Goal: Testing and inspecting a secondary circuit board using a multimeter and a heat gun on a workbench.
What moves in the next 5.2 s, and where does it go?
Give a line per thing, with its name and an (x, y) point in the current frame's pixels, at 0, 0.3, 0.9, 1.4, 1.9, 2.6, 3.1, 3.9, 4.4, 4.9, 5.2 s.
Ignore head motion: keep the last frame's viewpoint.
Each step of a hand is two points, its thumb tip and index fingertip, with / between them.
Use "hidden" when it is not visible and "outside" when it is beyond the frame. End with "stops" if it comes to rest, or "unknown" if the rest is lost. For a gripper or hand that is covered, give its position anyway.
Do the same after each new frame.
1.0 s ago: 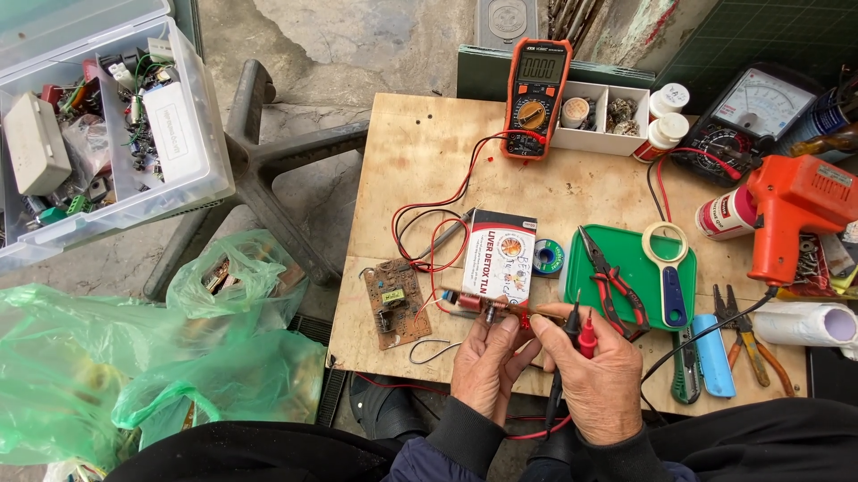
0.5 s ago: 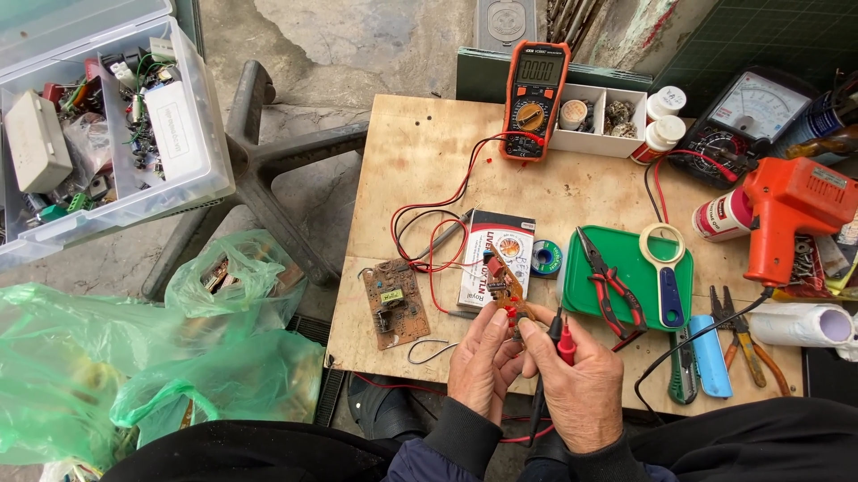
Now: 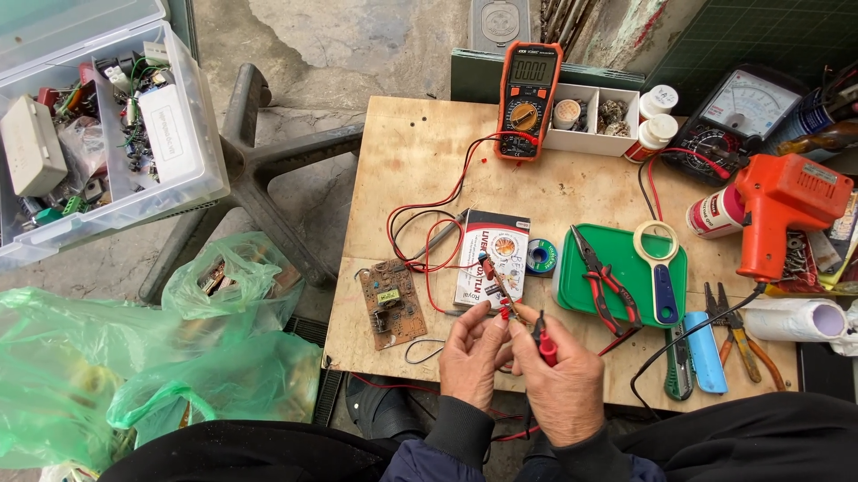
green circuit board: (499, 288) (490, 287) (479, 281) (562, 296) (564, 309) (567, 311) (564, 310) (510, 282) (508, 280) (490, 293) (487, 294)
red and black multimeter probes: (544, 348) (515, 353) (550, 347) (548, 324) (548, 324) (548, 324) (548, 324) (548, 324) (548, 324) (548, 324) hidden
orange soldering gun: (786, 205) (786, 205) (786, 205) (786, 205) (786, 205) (786, 205) (786, 205) (793, 200) (779, 201) (740, 300) (561, 340)
left hand: (499, 321)/(489, 307) (474, 322)/(482, 308) (476, 316)/(479, 302) (505, 334)/(519, 302) (514, 327)/(511, 310) (515, 327)/(512, 312) (513, 326)/(510, 312) (487, 299)/(478, 297) (478, 303)/(473, 297) (464, 316)/(460, 310) (458, 317)/(455, 312)
right hand: (513, 328)/(512, 306) (496, 337)/(499, 313) (516, 333)/(516, 313) (580, 277)/(600, 252) (590, 292)/(608, 258) (588, 302)/(613, 265) (587, 300)/(612, 266) (779, 216)/(786, 240) (737, 208)/(739, 223) (672, 302)/(665, 309) (534, 368)/(535, 376)

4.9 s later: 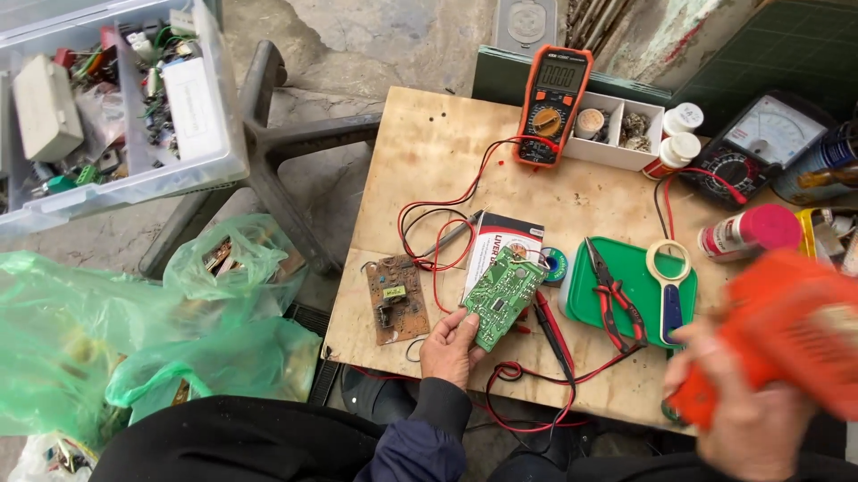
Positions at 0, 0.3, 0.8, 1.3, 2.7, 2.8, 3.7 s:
orange soldering gun: (778, 335) (581, 355) (578, 364) (569, 366) stops
right hand: (696, 327)/(686, 332) (545, 378)/(544, 385) (539, 387)/(540, 381) (533, 392)/(537, 404) (531, 396)/(538, 392) stops

